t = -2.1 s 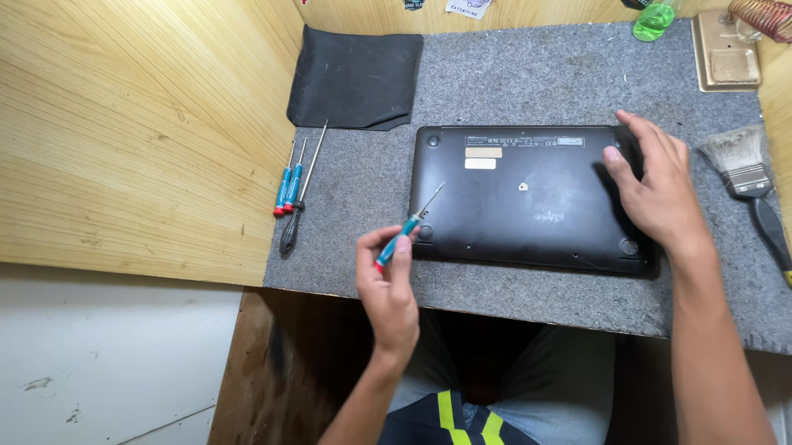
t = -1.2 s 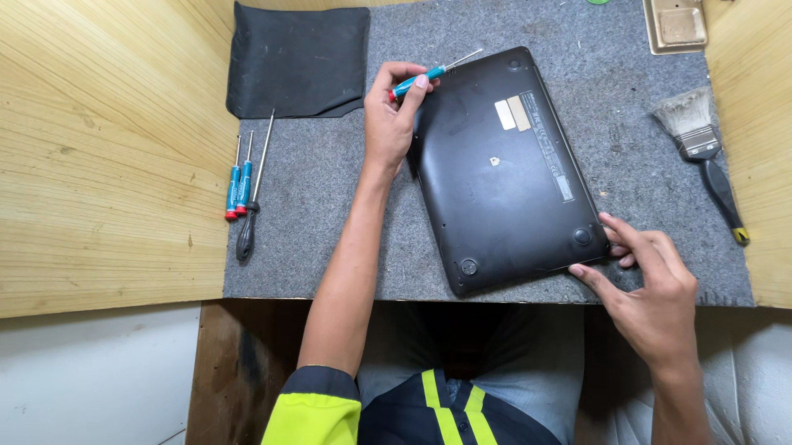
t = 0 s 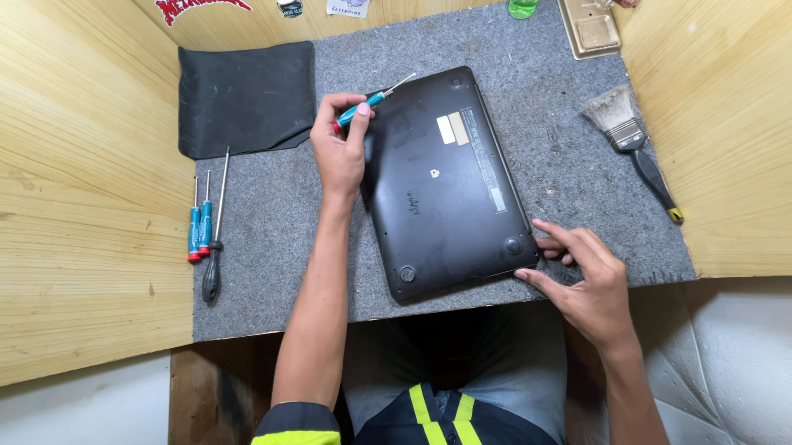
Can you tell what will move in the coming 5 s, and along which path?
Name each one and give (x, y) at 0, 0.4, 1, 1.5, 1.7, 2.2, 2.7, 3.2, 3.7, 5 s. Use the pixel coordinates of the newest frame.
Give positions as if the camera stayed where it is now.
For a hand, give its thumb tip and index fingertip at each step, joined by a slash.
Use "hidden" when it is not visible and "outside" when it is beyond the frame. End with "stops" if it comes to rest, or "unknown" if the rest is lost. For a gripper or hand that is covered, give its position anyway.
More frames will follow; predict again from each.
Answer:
black laptop: (445, 183) (435, 197) (439, 192) (445, 197) stops
teal precision screwdriver with red cap: (374, 100) (458, 87) (309, 208) (330, 206) (315, 264) (327, 264) (340, 263) (346, 262) hidden hidden
left hand: (364, 105)/(362, 98) (450, 89)/(452, 85) (301, 219)/(298, 209) (320, 216)/(319, 207) (308, 260)/(305, 263) (324, 265)/(320, 266) (336, 266)/(330, 262) (343, 261)/(335, 257) (358, 256)/(345, 256) (377, 248)/(367, 243)
right hand: (516, 271)/(536, 222) (438, 321)/(448, 304) (519, 247)/(546, 158) (533, 256)/(564, 192) (533, 255)/(557, 199) stops

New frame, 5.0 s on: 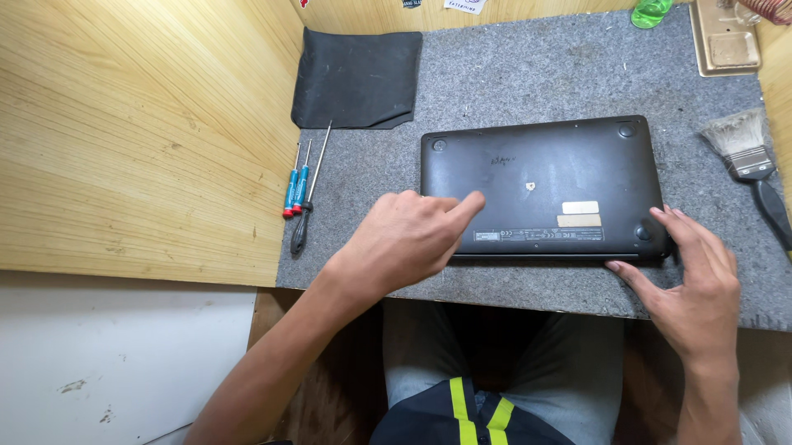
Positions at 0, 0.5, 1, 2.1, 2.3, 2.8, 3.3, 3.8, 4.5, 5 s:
teal precision screwdriver with red cap: hidden hidden hidden hidden hidden hidden (417, 249) (453, 270) (470, 298) (481, 319)
left hand: (465, 223)/(457, 216) (449, 230)/(471, 211) (463, 220)/(447, 200) (459, 200)/(444, 186) (444, 204)/(447, 191) (427, 198)/(410, 195) (401, 239)/(400, 247) (435, 266)/(435, 268) (465, 304)/(456, 301) (475, 325)/(469, 322)
right hand: (613, 267)/(656, 214) (614, 266)/(655, 214) (615, 266)/(656, 214) (553, 260)/(624, 185) (565, 259)/(634, 181) (580, 261)/(637, 187) (577, 267)/(589, 240) (529, 283)/(528, 268) (506, 304)/(509, 297) (506, 329)/(510, 323)

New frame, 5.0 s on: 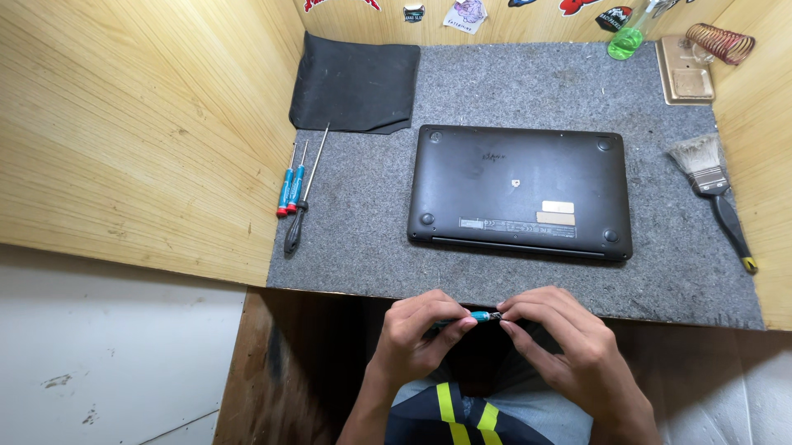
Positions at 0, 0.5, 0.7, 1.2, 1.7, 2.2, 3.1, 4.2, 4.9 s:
teal precision screwdriver with red cap: (479, 316) (477, 319) (478, 318) (480, 322) (483, 335) (481, 335) (448, 291) hidden hidden
left hand: (472, 322)/(466, 320) (467, 323)/(462, 323) (468, 324)/(462, 321) (472, 327)/(466, 325) (478, 341)/(469, 339) (475, 342)/(466, 338) (435, 292)/(429, 285) (501, 213)/(522, 218) (519, 210)/(545, 191)
right hand: (503, 326)/(506, 319) (528, 315)/(522, 311) (514, 327)/(516, 324) (500, 329)/(501, 321) (499, 334)/(499, 329) (500, 333)/(498, 326) (560, 286)/(548, 275) (579, 262)/(606, 204) (579, 263)/(606, 201)

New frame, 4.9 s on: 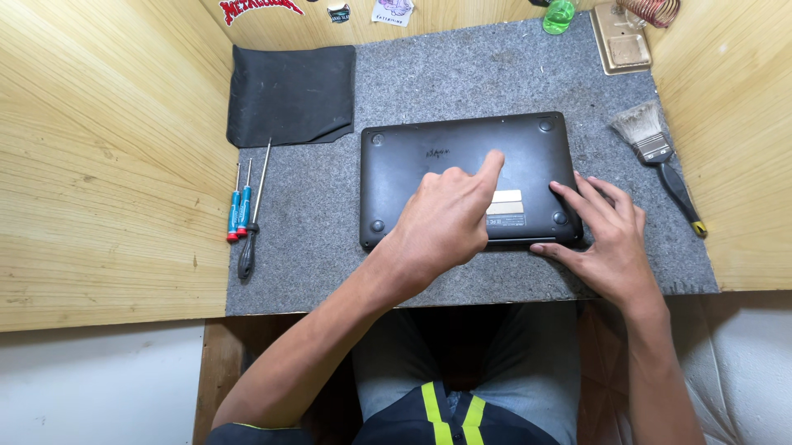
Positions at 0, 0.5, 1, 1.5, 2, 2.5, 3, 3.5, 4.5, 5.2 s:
left hand: (461, 209)/(484, 187) (449, 217)/(475, 215) (463, 200)/(478, 181) (475, 199)/(474, 177) (465, 219)/(499, 194) (485, 215)/(496, 192) (488, 206)/(491, 192) (481, 224)/(493, 192) (479, 211)/(498, 186) (421, 221)/(422, 203)

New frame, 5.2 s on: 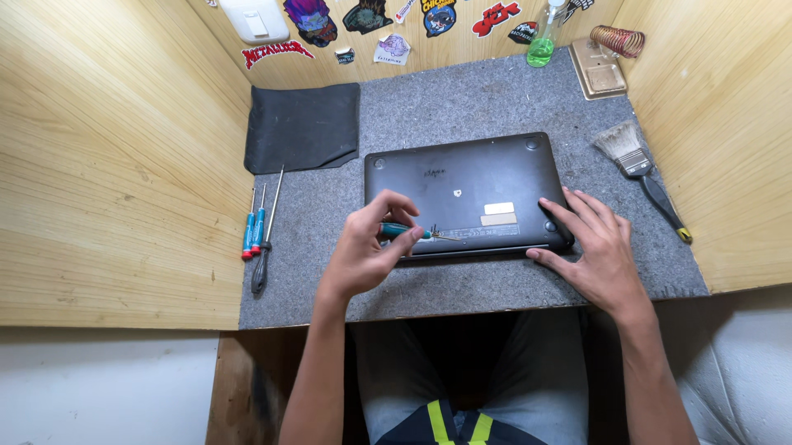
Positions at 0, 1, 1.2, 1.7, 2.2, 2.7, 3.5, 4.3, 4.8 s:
teal precision screwdriver with red cap: (420, 232) (422, 248) (428, 258) (435, 267) (441, 274) (456, 234) (548, 211) (563, 205) hidden
left hand: (419, 230)/(419, 213) (411, 245)/(402, 244) (416, 255)/(406, 256) (433, 277)/(424, 274) (436, 285)/(430, 280) (452, 237)/(455, 235) (537, 216)/(551, 214) (542, 207)/(559, 210) (536, 202)/(553, 200)
right hand: (529, 252)/(541, 200) (477, 266)/(478, 243) (473, 262)/(476, 247) (470, 268)/(464, 261) (461, 273)/(455, 259) (548, 248)/(561, 199) (549, 249)/(562, 205) unknown

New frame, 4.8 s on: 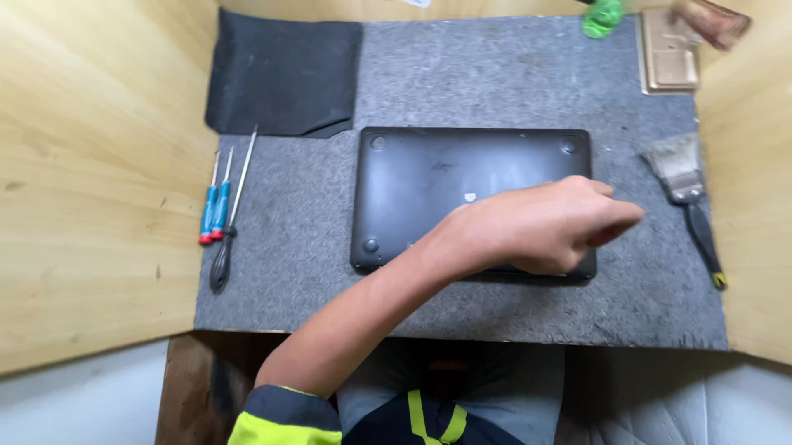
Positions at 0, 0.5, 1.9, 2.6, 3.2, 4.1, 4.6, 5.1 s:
left hand: (567, 240)/(590, 245) (565, 253)/(601, 249) (587, 262)/(599, 242) (603, 237)/(633, 220) (568, 253)/(613, 250) (600, 263)/(608, 257) (588, 280)/(643, 240) (597, 238)/(626, 224)

